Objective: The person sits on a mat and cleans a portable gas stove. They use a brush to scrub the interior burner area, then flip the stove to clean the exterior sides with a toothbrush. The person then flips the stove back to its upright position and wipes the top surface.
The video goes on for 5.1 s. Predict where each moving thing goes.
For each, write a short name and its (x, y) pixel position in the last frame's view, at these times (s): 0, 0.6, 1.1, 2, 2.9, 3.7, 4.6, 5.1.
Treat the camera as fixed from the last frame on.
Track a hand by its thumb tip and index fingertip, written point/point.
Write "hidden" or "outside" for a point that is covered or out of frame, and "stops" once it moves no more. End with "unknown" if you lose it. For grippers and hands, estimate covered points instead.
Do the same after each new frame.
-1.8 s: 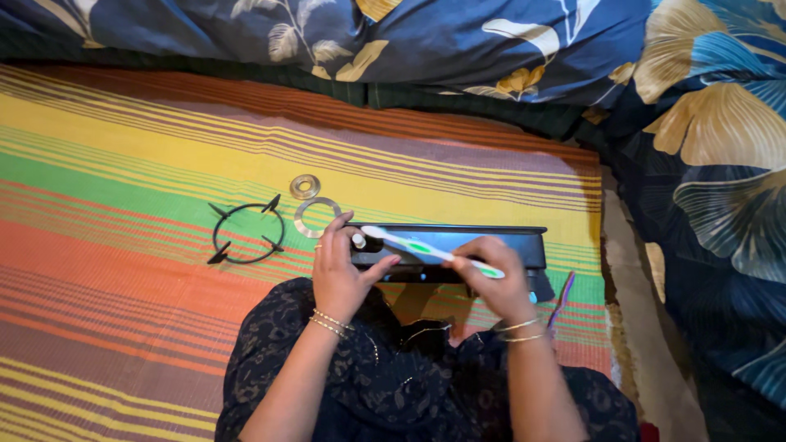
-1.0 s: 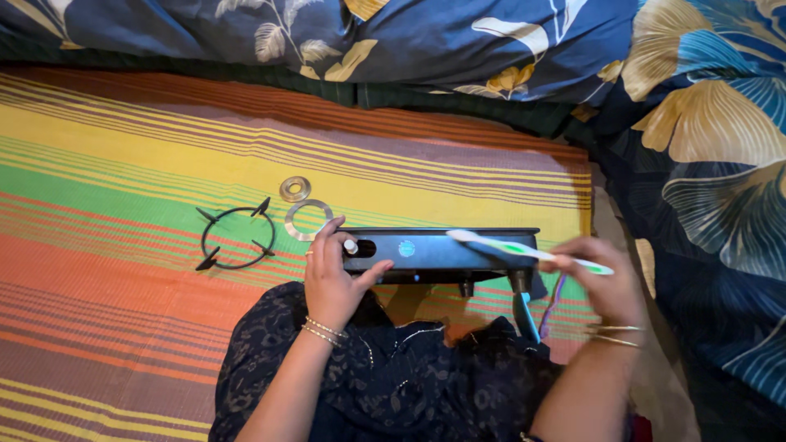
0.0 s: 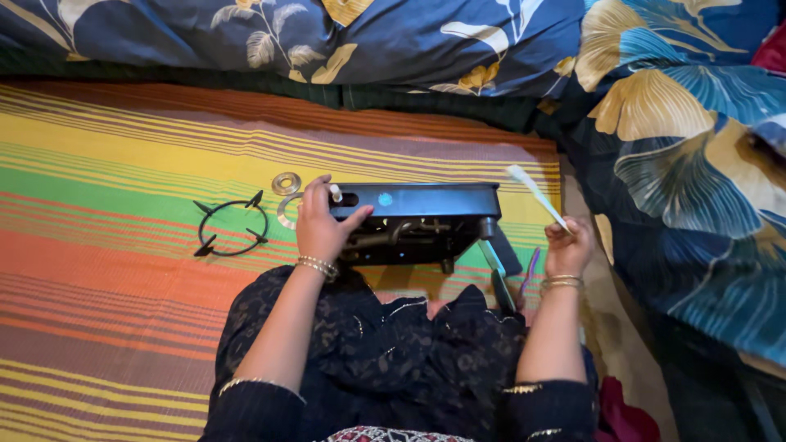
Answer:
black portable gas stove: (411, 219) (411, 232) (412, 234) (412, 226) (412, 195) (418, 199) (423, 219) (420, 218)
green and white toothbrush: (543, 201) (555, 213) (579, 220) (497, 218) (471, 210) (540, 218) (528, 237) (523, 227)
left hand: (369, 210)/(329, 185) (373, 218)/(336, 201) (375, 217)/(335, 198) (375, 209)/(330, 189) (354, 196)/(328, 174) (363, 212)/(330, 185) (352, 215)/(344, 198) (354, 217)/(342, 197)
right hand: (574, 223)/(575, 223) (564, 229)/(566, 221) (573, 243)/(580, 229) (499, 247)/(508, 232) (488, 238)/(489, 232) (543, 239)/(540, 234) (518, 240)/(512, 239) (521, 227)/(513, 226)

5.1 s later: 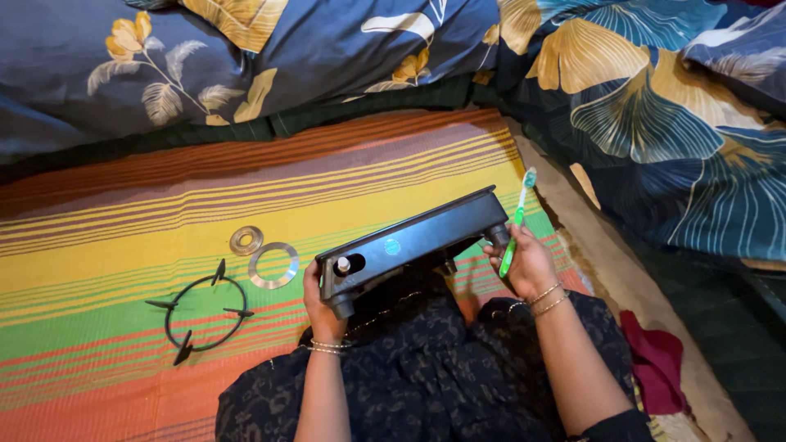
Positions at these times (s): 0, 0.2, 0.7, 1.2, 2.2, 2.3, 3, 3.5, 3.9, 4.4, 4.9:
black portable gas stove: (411, 252) (410, 251) (408, 254) (362, 248) (335, 236) (336, 238) (370, 250) (394, 268) (406, 275) (418, 272) (381, 217)
green and white toothbrush: (517, 223) (517, 223) (516, 232) (468, 212) (439, 235) (432, 240) (473, 247) (483, 253) (490, 257) (503, 259) (457, 212)
left hand: (341, 276)/(318, 259) (342, 275)/(319, 258) (359, 281)/(334, 266) (324, 292)/(301, 278) (354, 290)/(322, 266) (355, 291)/(326, 266) (438, 320)/(439, 276) (291, 290)/(293, 302) (326, 289)/(317, 292) (351, 300)/(351, 304) (316, 263)/(309, 254)
right hand: (516, 225)/(506, 225) (513, 226)/(502, 225) (520, 213)/(497, 224) (471, 204)/(464, 216) (435, 249)/(421, 253) (430, 248)/(417, 249) (469, 253)/(444, 258) (473, 267)/(453, 268) (481, 268)/(459, 269) (493, 271)/(475, 268) (444, 228)/(434, 229)

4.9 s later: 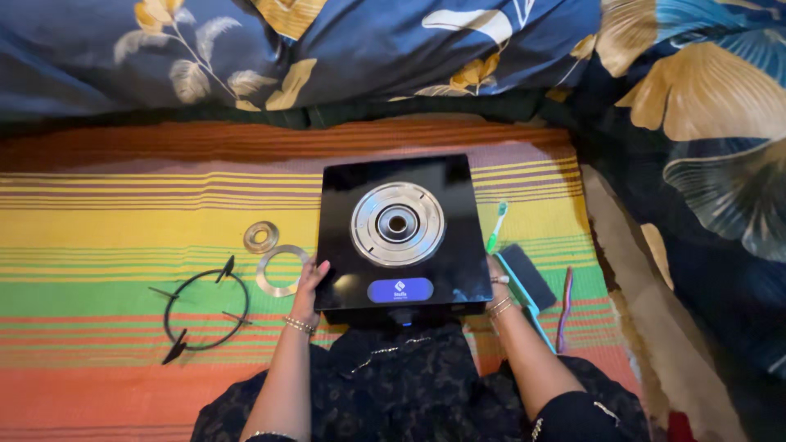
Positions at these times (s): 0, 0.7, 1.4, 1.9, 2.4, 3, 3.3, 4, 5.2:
black portable gas stove: (399, 236) (402, 243) (400, 242) (400, 242) (400, 242) (400, 242) (392, 242) (397, 248) (412, 285)
green and white toothbrush: (494, 238) (484, 254) (495, 276) (524, 283) (473, 266) (494, 248) (477, 252) (495, 251) (512, 274)
left hand: (324, 264)/(321, 251) (334, 273)/(327, 264) (425, 376)/(403, 324) (446, 387)/(440, 380) (437, 362)/(428, 357) (296, 267)/(311, 271) (320, 262)/(327, 269) (324, 266)/(332, 268) (349, 291)/(328, 286)
right hand: (474, 253)/(463, 251) (465, 263)/(454, 261) (476, 279)/(479, 276) (500, 286)/(498, 285) (478, 283)/(484, 281) (483, 259)/(479, 255) (473, 258)/(470, 254) (487, 261)/(481, 250) (501, 286)/(501, 279)

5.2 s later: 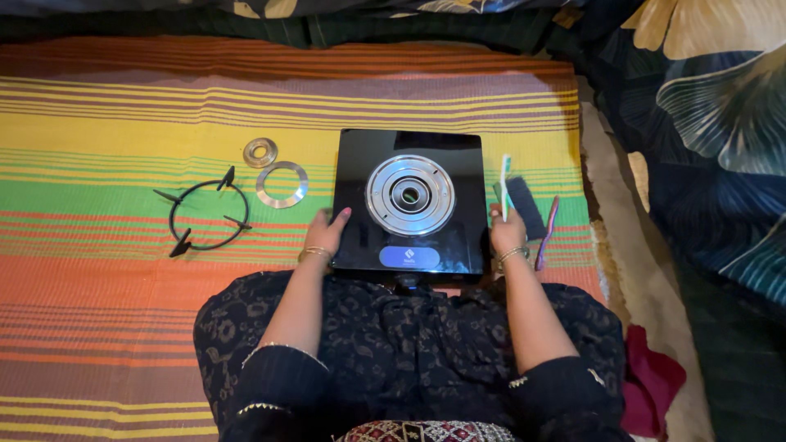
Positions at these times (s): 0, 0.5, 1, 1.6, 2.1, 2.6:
green and white toothbrush: (505, 200) (469, 217) (468, 222) (461, 226) (457, 263) (470, 228)
left hand: (347, 211)/(327, 208) (397, 229)/(373, 196) (394, 222)/(362, 191) stops
right hand: (494, 211)/(494, 205) (471, 232)/(481, 207) (470, 235)/(469, 211) (464, 249)/(462, 223) (461, 279)/(458, 255) (475, 243)/(472, 221)

